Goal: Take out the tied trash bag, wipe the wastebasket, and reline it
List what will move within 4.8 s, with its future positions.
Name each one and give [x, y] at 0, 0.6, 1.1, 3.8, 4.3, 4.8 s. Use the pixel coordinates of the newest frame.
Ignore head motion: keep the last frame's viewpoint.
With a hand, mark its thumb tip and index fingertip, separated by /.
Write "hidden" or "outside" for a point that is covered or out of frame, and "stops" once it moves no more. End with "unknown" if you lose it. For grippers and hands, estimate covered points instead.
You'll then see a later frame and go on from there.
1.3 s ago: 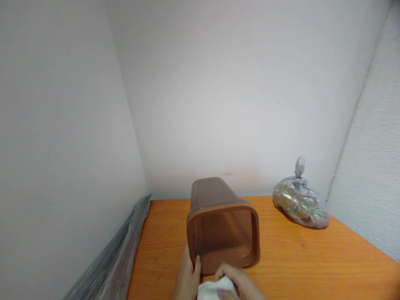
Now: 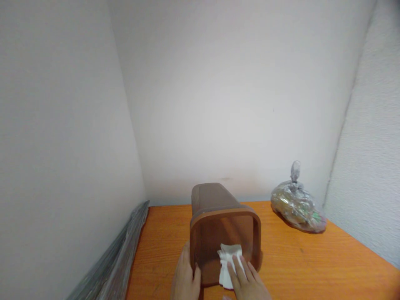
brown plastic wastebasket: [224, 233] [244, 231] [242, 233] [266, 246] [258, 242] [239, 240]
white cleaning wipe: [230, 263] [230, 264] [223, 244] hidden hidden [263, 213]
left hand: [196, 264]/[193, 240] [218, 243]/[220, 222] [222, 276]/[212, 243] [227, 253]/[234, 236] [221, 244]/[228, 229] [200, 252]/[204, 234]
right hand: [229, 295]/[226, 267] [234, 291]/[228, 272] [222, 246]/[221, 233] unknown

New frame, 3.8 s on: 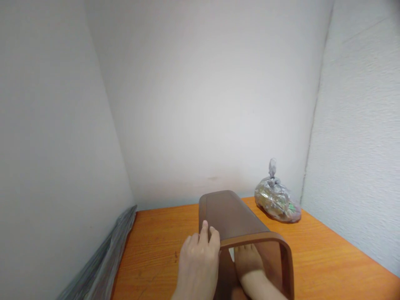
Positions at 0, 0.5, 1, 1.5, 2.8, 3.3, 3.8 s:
brown plastic wastebasket: [241, 238] [234, 234] [218, 234] [214, 237] hidden [205, 243] [203, 234]
white cleaning wipe: hidden hidden [239, 208] [259, 231] [222, 255] [212, 287] [208, 290]
left hand: [206, 247]/[213, 231] [201, 239]/[209, 225] [181, 250]/[186, 233] [177, 252]/[175, 235] unknown

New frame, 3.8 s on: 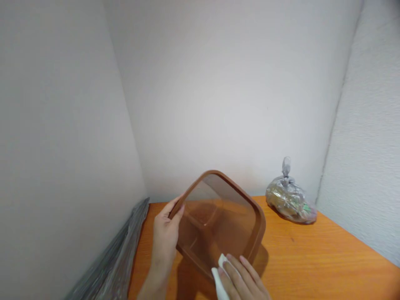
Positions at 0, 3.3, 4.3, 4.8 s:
brown plastic wastebasket: [217, 225] [218, 215] stops
white cleaning wipe: [221, 277] [227, 268] stops
translucent gray bin liner: [120, 258] [182, 179] [204, 178] [217, 194]
right hand: [235, 283]/[222, 269] [211, 171]/[214, 168] [213, 171]/[216, 168] [253, 189]/[255, 186]

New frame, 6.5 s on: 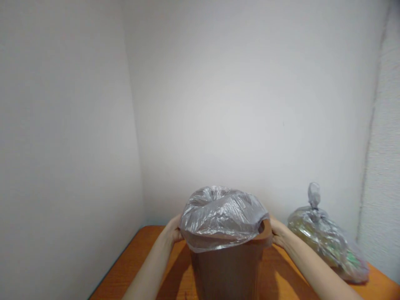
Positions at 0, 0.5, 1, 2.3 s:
translucent gray bin liner: [224, 217] [221, 215] [224, 219] [229, 238]
left hand: [195, 206]/[200, 207] [178, 220]/[186, 219] [178, 234]/[184, 234] [193, 207]/[194, 219]

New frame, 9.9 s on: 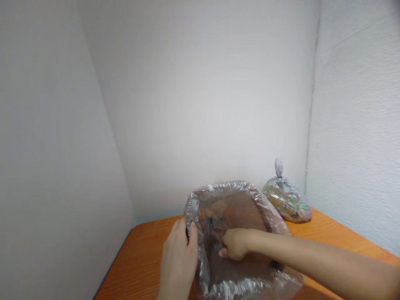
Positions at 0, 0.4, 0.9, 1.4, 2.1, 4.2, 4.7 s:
brown plastic wastebasket: [236, 242] [235, 240] [226, 234] [229, 237] [228, 233] [226, 229] [226, 229]
translucent gray bin liner: [236, 237] [235, 237] [227, 233] [230, 235] [228, 230] [224, 213] [226, 214]
left hand: [191, 223]/[195, 229] [188, 222]/[192, 227] [173, 223]/[174, 227] [186, 219]/[189, 228] [187, 217]/[190, 225] unknown
right hand: [218, 255]/[223, 250] [250, 200]/[249, 183] [245, 190]/[239, 177] [245, 186]/[239, 178] unknown

